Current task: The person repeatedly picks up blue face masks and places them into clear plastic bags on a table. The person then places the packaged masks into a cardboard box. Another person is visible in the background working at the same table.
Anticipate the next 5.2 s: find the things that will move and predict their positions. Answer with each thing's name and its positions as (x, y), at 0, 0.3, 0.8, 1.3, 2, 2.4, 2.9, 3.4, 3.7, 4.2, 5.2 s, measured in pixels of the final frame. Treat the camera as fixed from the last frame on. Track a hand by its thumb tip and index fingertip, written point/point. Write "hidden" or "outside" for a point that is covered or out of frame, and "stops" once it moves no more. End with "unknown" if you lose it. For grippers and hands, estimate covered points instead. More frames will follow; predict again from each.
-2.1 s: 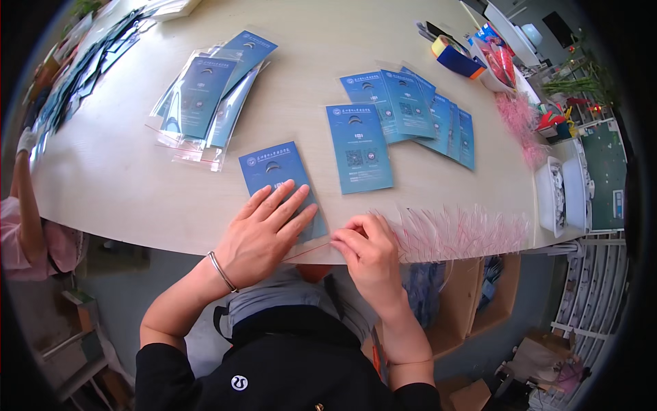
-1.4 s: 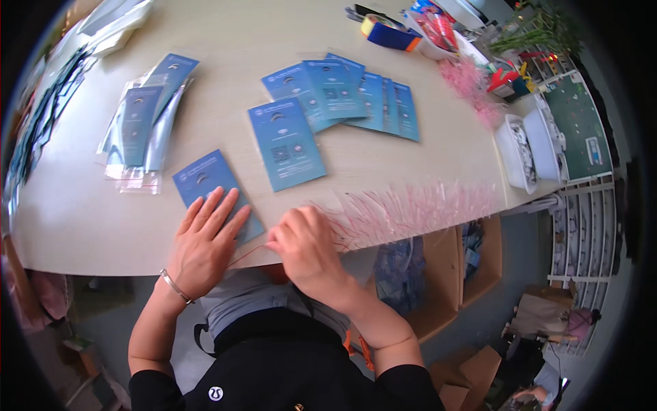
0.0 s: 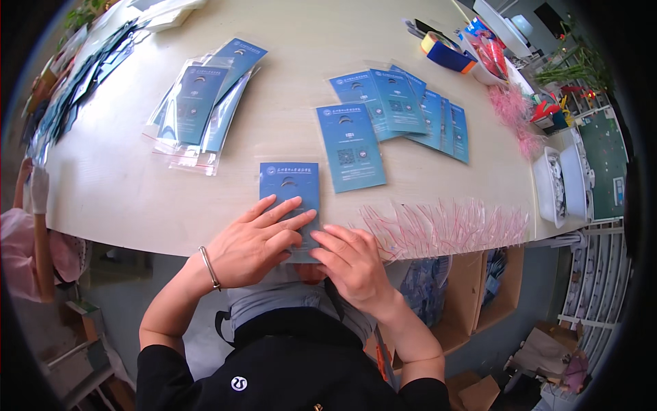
blue card in clear bag: (288, 209) (291, 211) (289, 211) (290, 209) (293, 205) (345, 138) (360, 137) stops
blue card in clear bag: (193, 103) (193, 103) (193, 103) (193, 103) (193, 103) (192, 102) (268, 189) (271, 188) (263, 185) (265, 184) (259, 180)
left hand: (282, 255)/(294, 243) (265, 276)/(269, 260) (264, 265)/(256, 259) (263, 254)/(256, 254) (264, 254)/(269, 245) (205, 159)/(218, 134) (284, 250)/(302, 225) (289, 239)/(307, 205) (273, 237)/(297, 201) (280, 234)/(300, 200) (262, 230)/(286, 195)
right hand: (326, 263)/(315, 250) (321, 266)/(325, 263) (318, 264)/(329, 258) (320, 256)/(330, 257) (292, 281)/(289, 253) (328, 208)/(344, 176) (326, 243)/(315, 217) (313, 258)/(315, 253) (335, 293)/(344, 284) (299, 271)/(306, 265) (520, 234)/(523, 236)

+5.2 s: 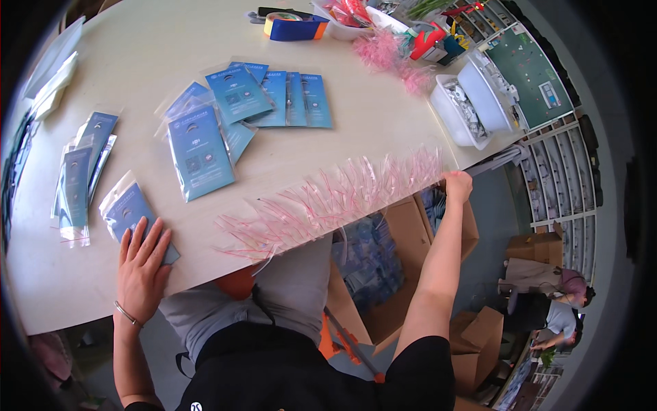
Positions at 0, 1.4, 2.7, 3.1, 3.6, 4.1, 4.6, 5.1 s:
blue card in clear bag: (139, 226) (162, 245) (188, 161) stops
blue card in clear bag: (75, 188) (75, 188) (132, 231) (140, 233) (141, 226) (139, 227) (147, 233) (159, 244)
left hand: (162, 269)/(165, 230) (165, 298)/(156, 297) (186, 281)/(179, 254) (173, 271)/(167, 229) (168, 266)/(165, 227) (157, 269)/(157, 228) (168, 279)/(169, 238) (187, 295)/(179, 277)
right hand: (446, 173)/(451, 174) (208, 277)/(218, 276) (205, 251)/(189, 236) (196, 271)/(189, 261) (213, 332)/(218, 327) (464, 176)/(463, 178) (454, 173)/(457, 164) (215, 284)/(205, 277)

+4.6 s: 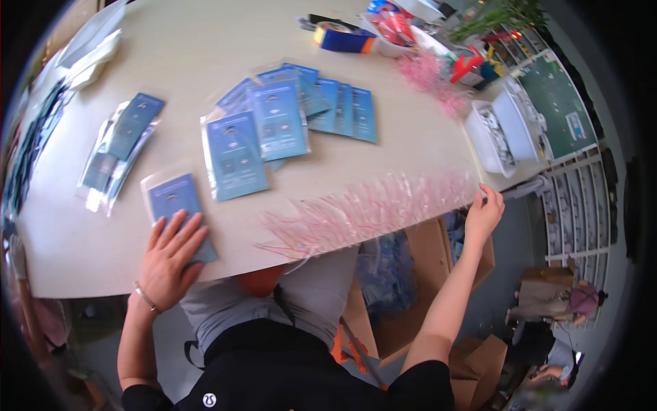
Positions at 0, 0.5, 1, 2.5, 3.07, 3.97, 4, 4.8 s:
blue card in clear bag: (182, 219) (194, 232) (196, 233) (214, 181) (234, 154) stops
blue card in clear bag: (132, 125) (132, 125) (132, 125) (132, 125) (129, 134) (186, 212) (187, 211) (181, 209)
left hand: (194, 267)/(202, 227) (213, 285)/(208, 266) (195, 292)/(188, 287) (99, 208)/(103, 168) (132, 171)/(135, 164) (202, 257)/(207, 221) (202, 257)/(207, 221) (193, 252)/(199, 217)
right hand: (478, 194)/(481, 187) (243, 276)/(235, 269) (238, 273)/(243, 267) (230, 237)/(243, 203) (233, 229)/(239, 196) (235, 261)/(235, 256) (234, 261)/(236, 258) (222, 270)/(222, 260)

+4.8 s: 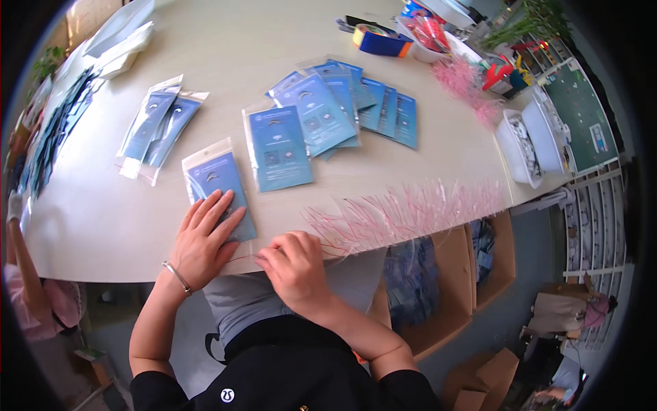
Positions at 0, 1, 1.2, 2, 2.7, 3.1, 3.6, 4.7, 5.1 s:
blue card in clear bag: (221, 199) (223, 198) (224, 198) (230, 210) (236, 221) (237, 221) (236, 225) (259, 168) (265, 153)
blue card in clear bag: (147, 124) (147, 124) (147, 124) (147, 124) (147, 124) (147, 124) (147, 124) (147, 124) (191, 159)
right hand: (259, 263)/(262, 253) (268, 295)/(260, 265) (255, 292)/(235, 285) (507, 207)/(508, 204) (299, 265)/(283, 255) (281, 271)/(277, 265) (276, 264)/(285, 263) (283, 214)/(286, 189) (235, 230)/(240, 190)

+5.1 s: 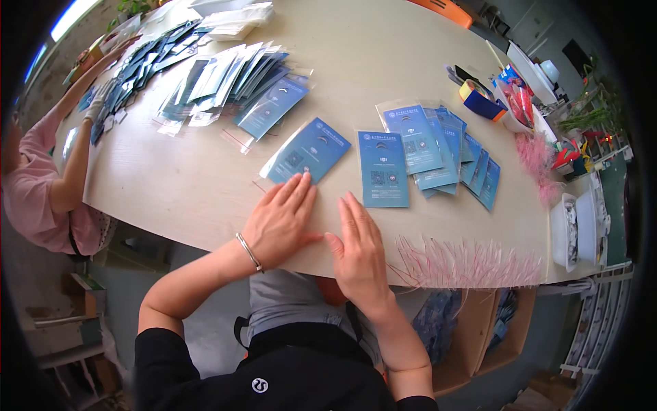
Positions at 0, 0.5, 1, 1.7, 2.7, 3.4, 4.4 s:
blue card in clear bag: (308, 153) (325, 195) (329, 193) (322, 191) (328, 227) (326, 228) (322, 226)
left hand: (317, 232)/(312, 186) (314, 243)/(337, 219) (307, 244)/(333, 213) (292, 238)/(317, 207) (303, 286)/(319, 259) (290, 271)/(287, 268) (299, 271)/(319, 257)
right hand: (328, 234)/(344, 199) (356, 253)/(357, 238) (324, 305)/(331, 303) (543, 275)/(542, 278) (352, 280)/(347, 270) (347, 273)/(357, 272) (341, 278)/(340, 257)

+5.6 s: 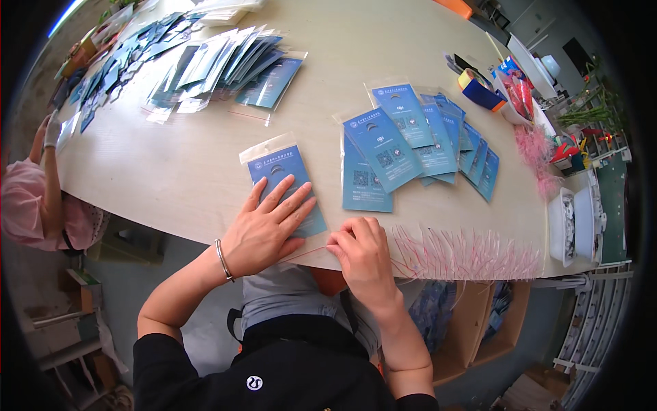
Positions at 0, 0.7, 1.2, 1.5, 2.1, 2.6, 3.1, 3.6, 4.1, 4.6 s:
blue card in clear bag: (287, 192) (294, 182) (290, 179) (289, 179) (296, 199) (307, 218) (312, 216) (310, 214) (307, 211) (372, 163)
blue card in clear bag: (270, 82) (270, 82) (270, 82) (270, 82) (270, 82) (270, 82) (270, 82) (270, 82) (270, 82) (276, 127)
left hand: (296, 243)/(312, 199) (288, 223)/(309, 187) (272, 219)/(296, 181) (270, 217)/(291, 179) (287, 246)/(313, 207) (279, 281)/(288, 257) (278, 261)/(270, 254) (272, 255)/(269, 249) (266, 251)/(286, 243) (295, 198)/(293, 153)
right hand: (332, 249)/(334, 242) (369, 339)/(379, 332) (538, 284)/(533, 284) (528, 276)/(528, 276) (455, 259)/(465, 249) (333, 271)/(329, 264) (330, 266)/(340, 265) (331, 262)/(341, 262) (329, 266)/(327, 245) (364, 221)/(376, 196)

